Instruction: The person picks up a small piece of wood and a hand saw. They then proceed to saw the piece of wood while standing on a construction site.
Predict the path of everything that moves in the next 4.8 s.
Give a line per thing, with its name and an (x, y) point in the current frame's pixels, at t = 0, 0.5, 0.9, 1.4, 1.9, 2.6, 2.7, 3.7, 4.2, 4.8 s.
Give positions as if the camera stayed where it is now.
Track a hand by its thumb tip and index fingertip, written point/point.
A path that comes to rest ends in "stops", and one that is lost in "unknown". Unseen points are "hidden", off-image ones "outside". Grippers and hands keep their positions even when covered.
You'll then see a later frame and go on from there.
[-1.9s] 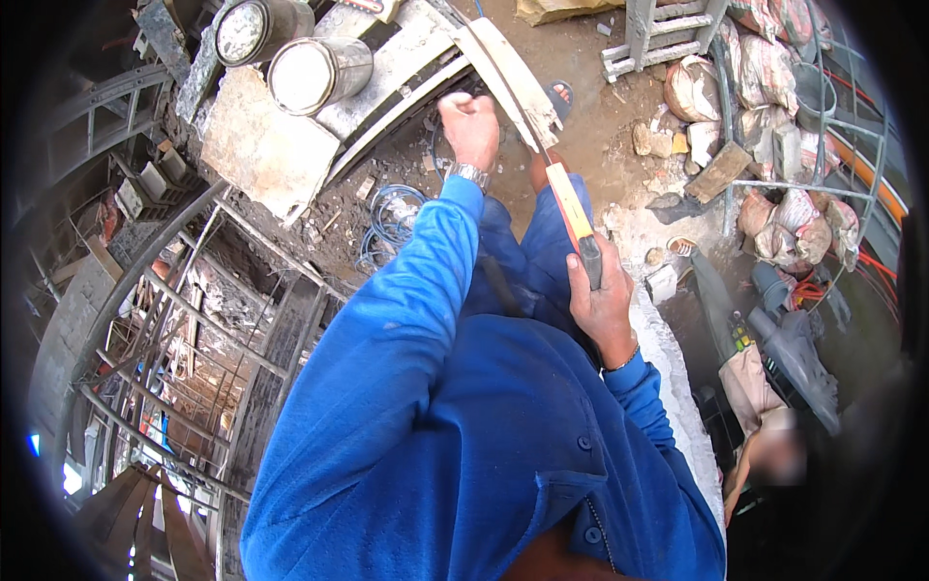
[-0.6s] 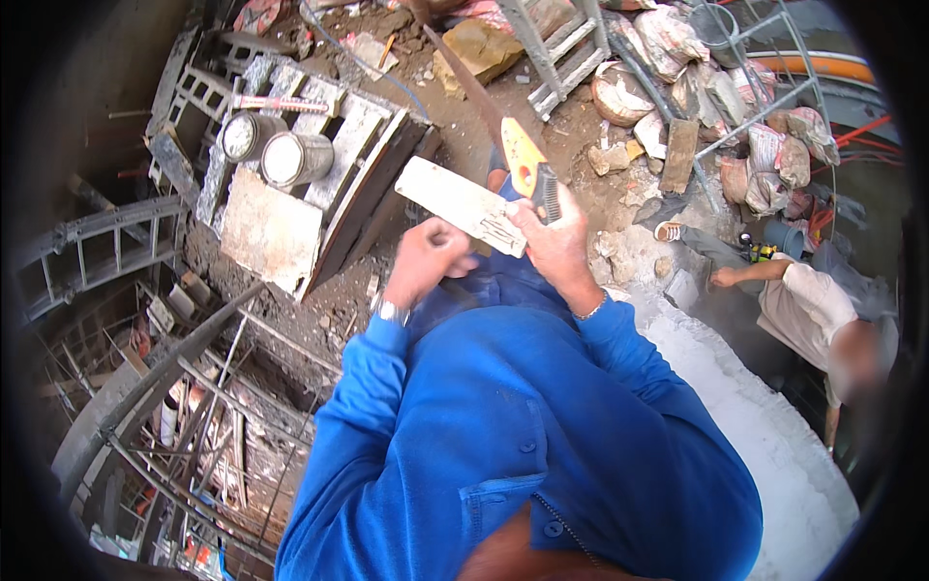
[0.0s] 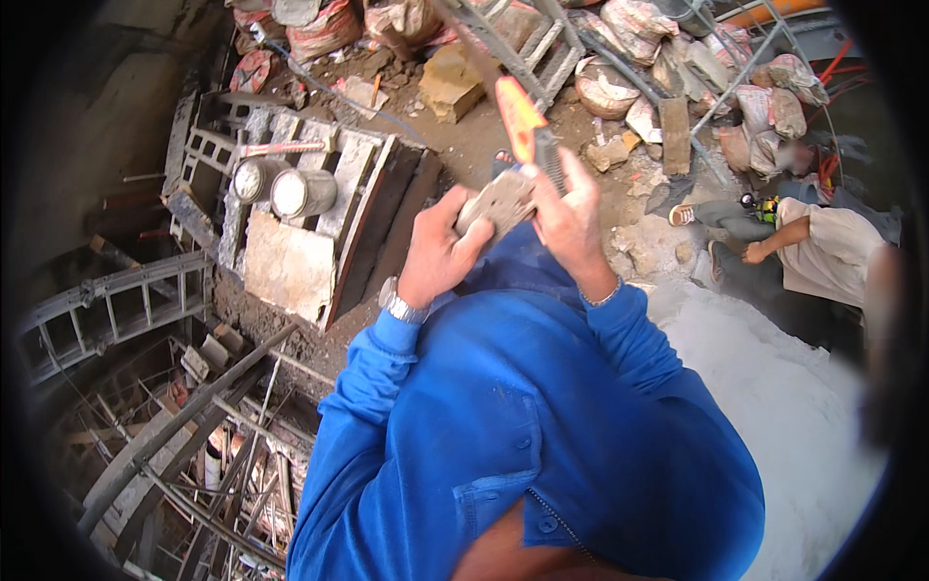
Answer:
small pale wooden plank: (495, 205) (477, 212) (499, 181) (504, 129) (497, 126) (515, 155) (508, 157) (510, 143) (424, 174) (414, 155)
hand saw with orange and black handle: (502, 87) (414, 92) (385, 77) (420, 68) (428, 82) (475, 81) (463, 86) (464, 94) (571, 146) hidden
left hand: (483, 222)/(480, 211) (425, 183)/(459, 186) (414, 166)/(448, 173) (467, 208)/(453, 188) (462, 211)/(438, 195) (471, 213)/(466, 197) (471, 215)/(460, 199) (449, 209)/(437, 202) (405, 208)/(394, 202) (386, 195)/(381, 191)
right hand: (526, 170)/(523, 157) (458, 191)/(469, 150) (438, 165)/(444, 137) (461, 96)/(455, 93) (465, 101)/(459, 101) (497, 114)/(496, 121) (493, 119)/(491, 121) (487, 121)/(486, 116) (573, 179)/(578, 174) (596, 239)/(603, 227)

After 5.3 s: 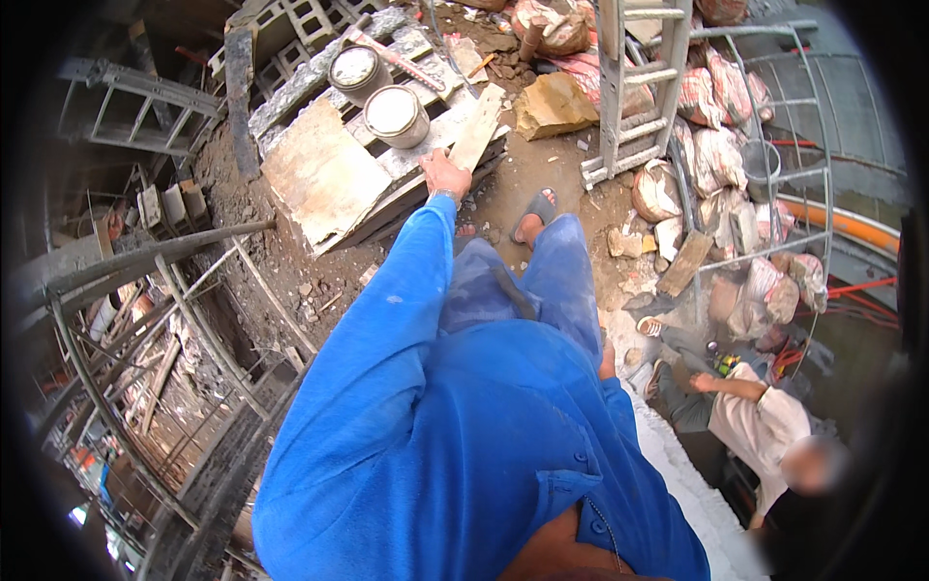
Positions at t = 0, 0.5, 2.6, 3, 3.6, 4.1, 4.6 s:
small pale wooden plank: (476, 129) (479, 135) (474, 251) (470, 207) (457, 148) stops
hand saw with orange and black handle: hidden hidden (571, 99) (562, 80) (566, 69) (556, 74) (543, 89)
left hand: (462, 169)/(444, 150) (477, 169)/(455, 157) (498, 254)/(501, 252) (500, 207)/(498, 205) (481, 138)/(484, 140) (453, 168)/(433, 193) (438, 172)/(415, 186)
right hand: (588, 336)/(594, 333) (574, 369)/(581, 366) (638, 93)/(621, 79) (625, 66)/(612, 55) (631, 56)/(614, 47) (627, 61)/(608, 48) (617, 73)/(597, 61)

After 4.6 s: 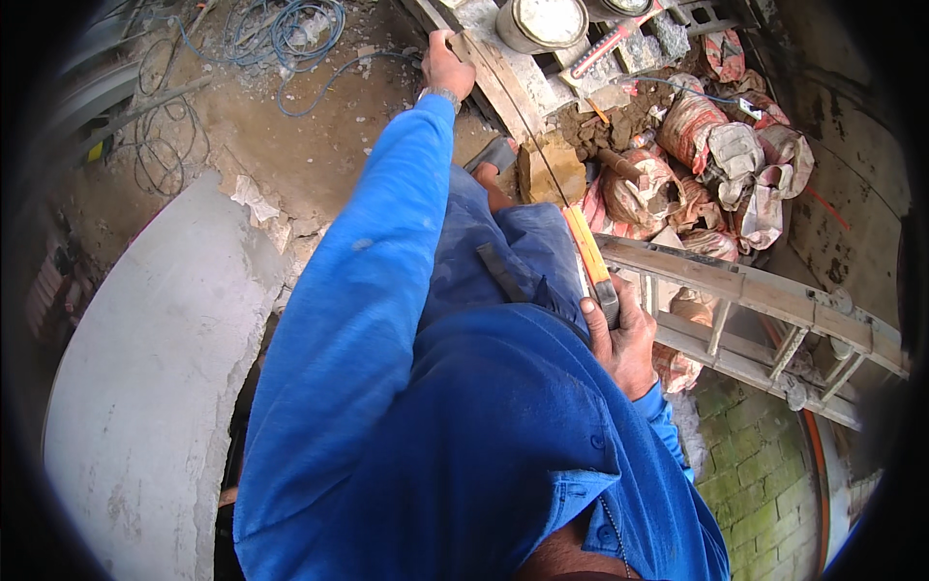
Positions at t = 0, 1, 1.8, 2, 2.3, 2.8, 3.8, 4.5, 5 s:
hand saw with orange and black handle: (570, 208) (609, 329) (581, 330) (617, 357) (576, 272) (525, 249) (439, 268) (430, 274) (450, 203)
left hand: (467, 60)/(449, 35) (473, 161)/(473, 178) (398, 52)/(452, 48) (407, 54)/(461, 51) (429, 72)/(454, 78) (464, 289)/(455, 292) (353, 261)/(362, 267) (386, 170)/(390, 171) (490, 84)/(475, 90)
right hand: (587, 302)/(603, 278) (673, 361)/(683, 333) (605, 476)/(603, 375) (628, 493)/(626, 401) (609, 393)/(616, 343) (573, 302)/(569, 281) (473, 355)/(482, 324) (454, 383)/(471, 355) (443, 343)/(475, 311)

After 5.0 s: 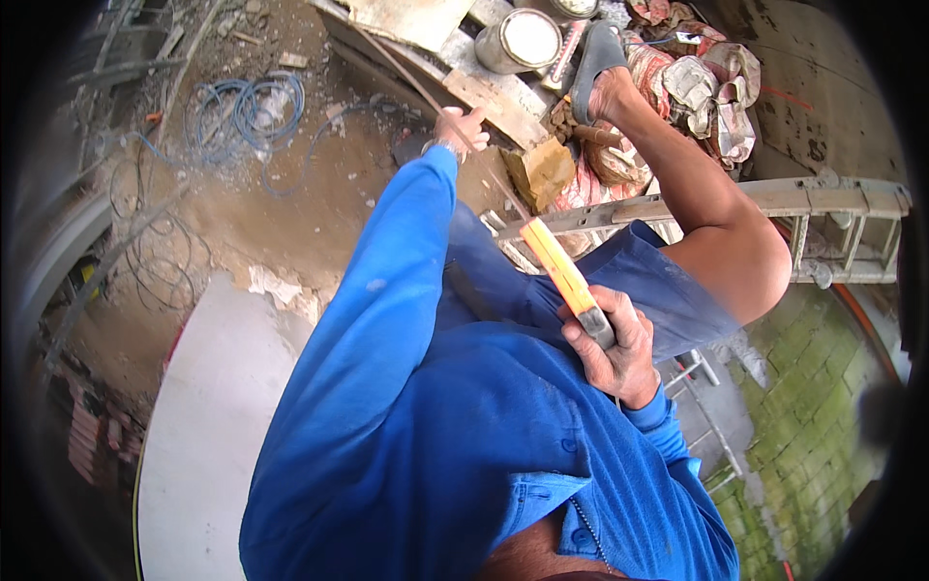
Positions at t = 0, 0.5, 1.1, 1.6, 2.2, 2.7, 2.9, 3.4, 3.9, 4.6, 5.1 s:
hand saw with orange and black handle: (530, 222) (539, 206) (533, 200) (528, 198) (522, 190) (501, 182) (499, 191) (486, 202) (498, 186) (559, 177) (548, 158)
left hand: (482, 107)/(470, 117) (484, 99)/(480, 112) (482, 99)/(471, 109) (499, 113)/(515, 105) (489, 108)/(512, 98) (485, 111)/(468, 118) (494, 102)/(478, 115) (492, 101)/(477, 113) (494, 98)/(481, 108) (495, 97)/(476, 107) (490, 105)/(483, 112)
right hand: (564, 330)/(581, 296) (571, 302)/(584, 274) (565, 295)/(579, 265) (566, 293)/(580, 256) (564, 281)/(576, 248) (544, 283)/(559, 244) (536, 291)/(553, 256) (523, 300)/(539, 266) (528, 292)/(547, 257) (600, 271)/(617, 246) (604, 255)/(620, 224)

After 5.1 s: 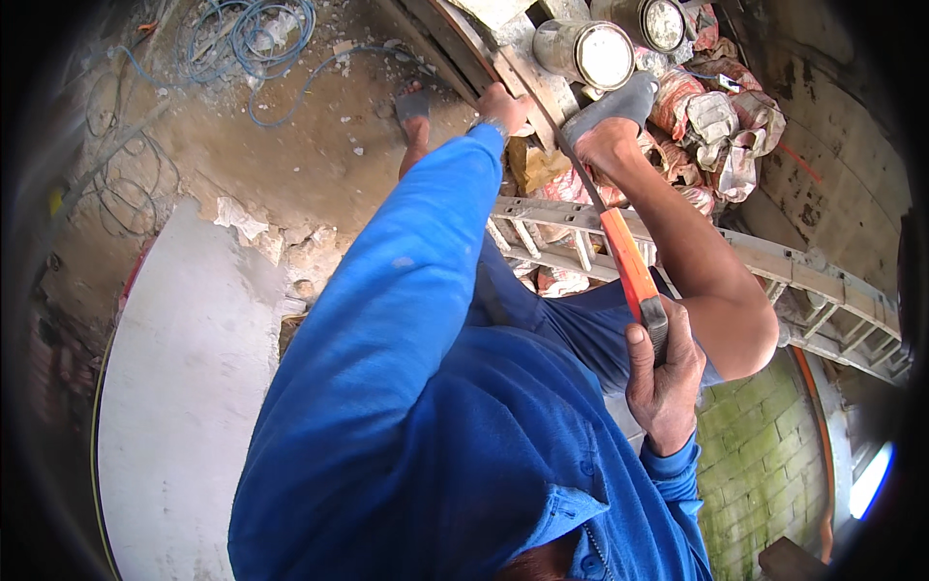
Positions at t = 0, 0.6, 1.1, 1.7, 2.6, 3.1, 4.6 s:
hand saw with orange and black handle: (608, 212) (630, 211) (648, 207) (641, 210) (631, 218) (595, 164) (607, 186)
left hand: (527, 96)/(516, 99) (474, 41)/(476, 52) (485, 49)/(464, 55) (449, 47)/(457, 52) (441, 45)/(442, 51) (435, 49)/(439, 50) (436, 42)/(436, 42)
right hand: (631, 326)/(651, 299) (667, 318)/(678, 291) (691, 305)/(696, 281) (675, 308)/(686, 285) (664, 317)/(678, 289) (631, 270)/(648, 238) (635, 276)/(646, 253)

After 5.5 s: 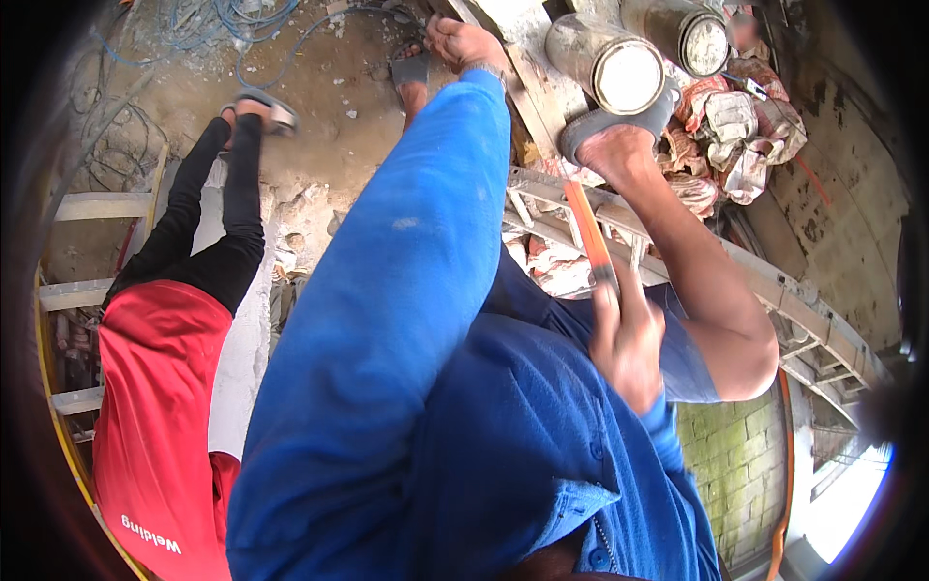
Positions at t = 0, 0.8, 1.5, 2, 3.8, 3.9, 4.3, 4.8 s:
hand saw with orange and black handle: (570, 183) (498, 54) (507, 45) (555, 147) (565, 169) (542, 128) (590, 212) (588, 209)
left hand: (438, 17)/(440, 11) (485, 57)/(479, 58) (519, 29)/(494, 45) (513, 35)/(491, 45) (517, 40)/(493, 46) (516, 41)/(494, 45) (515, 33)/(490, 42) (514, 33)/(490, 42)
right hand: (602, 284)/(607, 262) (531, 97)/(544, 107) (522, 86)/(540, 94) (587, 239)/(591, 219) (587, 234)/(591, 215) (572, 204)/(576, 188) (613, 279)/(612, 261) (605, 273)/(605, 255)

